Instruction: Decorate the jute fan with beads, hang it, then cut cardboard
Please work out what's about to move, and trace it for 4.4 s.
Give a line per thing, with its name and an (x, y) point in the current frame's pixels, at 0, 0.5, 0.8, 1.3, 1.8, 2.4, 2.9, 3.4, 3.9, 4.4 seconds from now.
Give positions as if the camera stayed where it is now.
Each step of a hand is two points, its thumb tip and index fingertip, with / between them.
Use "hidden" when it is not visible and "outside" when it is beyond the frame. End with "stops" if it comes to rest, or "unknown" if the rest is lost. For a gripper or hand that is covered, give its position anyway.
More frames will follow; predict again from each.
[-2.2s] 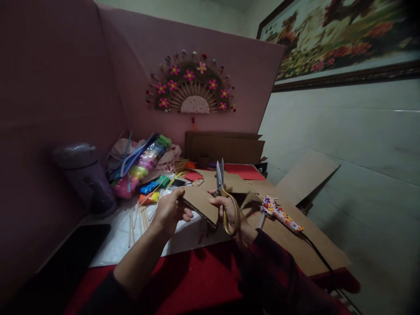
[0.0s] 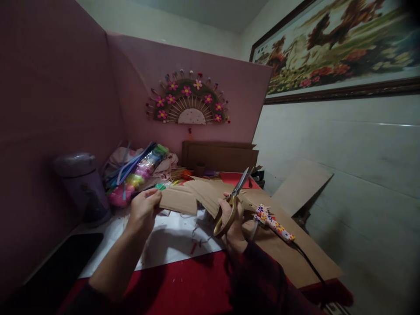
gold-handled scissors: (232, 199) (238, 201) (250, 199) (252, 197) (253, 194) (221, 198) (216, 196) (221, 196) stops
small cardboard semicircle: (177, 201) (179, 152) (185, 157) hidden hidden hidden hidden hidden hidden hidden
ridged cardboard semicircle: (207, 195) (209, 193) (218, 187) (221, 184) (216, 183) (193, 202) (194, 203) (190, 197) stops
cardboard sheet with curved cutout: (202, 186) (202, 186) (202, 186) (203, 188) (218, 171) (192, 194) (186, 195) (181, 193) stops
left hand: (165, 192)/(159, 190) (168, 153)/(168, 148) (180, 154)/(177, 153) (201, 171)/(196, 174) (183, 186)/(181, 180) (175, 213)/(182, 207) (181, 203)/(181, 210) (175, 198)/(176, 205) stops
right hand: (221, 199)/(226, 196) (225, 198)/(229, 193) (234, 194)/(241, 188) (237, 192)/(242, 188) (236, 192)/(241, 186) (213, 199)/(214, 191) (210, 200)/(213, 192) (210, 199)/(208, 194) stops

